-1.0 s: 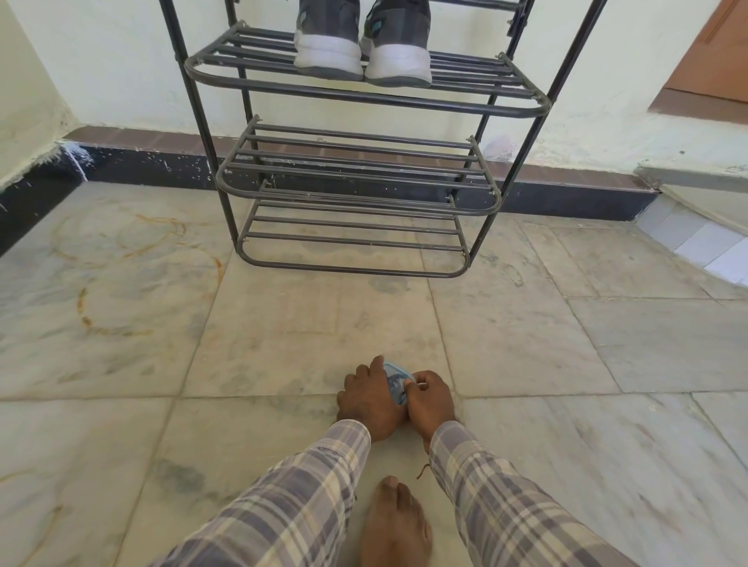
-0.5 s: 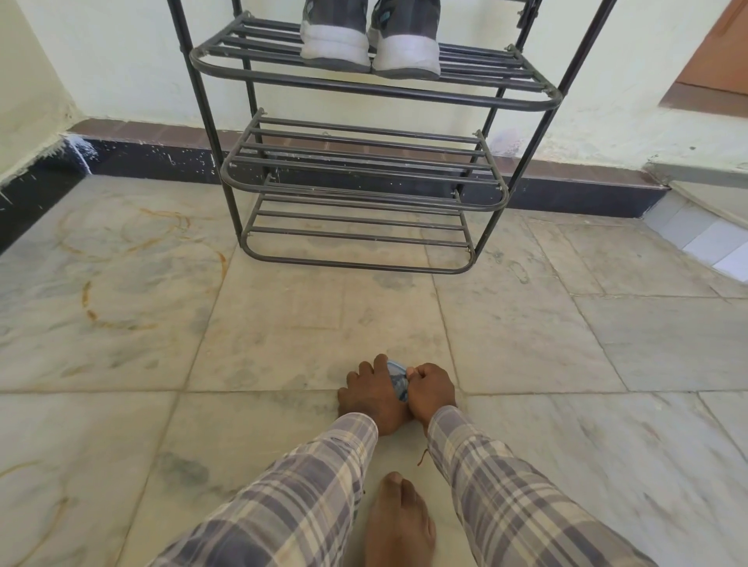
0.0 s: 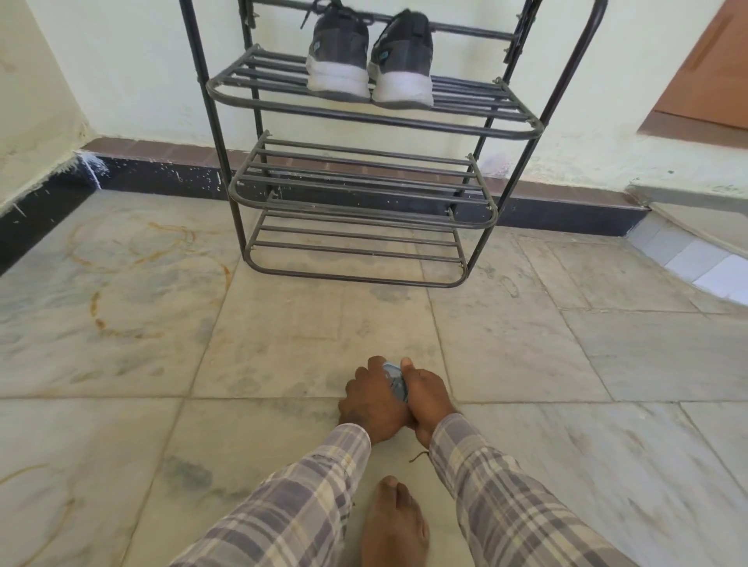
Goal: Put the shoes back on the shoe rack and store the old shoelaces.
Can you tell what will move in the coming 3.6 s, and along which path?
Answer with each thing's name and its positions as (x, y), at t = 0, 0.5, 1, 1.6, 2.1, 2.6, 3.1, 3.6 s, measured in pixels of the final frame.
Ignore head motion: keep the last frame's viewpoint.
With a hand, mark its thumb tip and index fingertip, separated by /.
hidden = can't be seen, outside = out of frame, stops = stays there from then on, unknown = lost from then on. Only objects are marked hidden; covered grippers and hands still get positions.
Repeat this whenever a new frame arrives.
small blue-lidded plastic box of shoelaces: (395, 383) (377, 391) (386, 402) (402, 373) (405, 340) (401, 279) (431, 265) (467, 189)
left hand: (416, 405)/(388, 366) (376, 323)/(382, 355) (380, 330)/(386, 356) (402, 308)/(394, 355) (369, 293)/(384, 331) (376, 244)/(390, 271) (404, 237)/(422, 254) (343, 198)/(339, 193)
right hand: (403, 362)/(389, 381) (386, 336)/(385, 366) (407, 332)/(405, 350) (413, 297)/(414, 328) (451, 292)/(432, 322) (389, 312)/(413, 274) (413, 292)/(444, 266) (455, 197)/(476, 192)

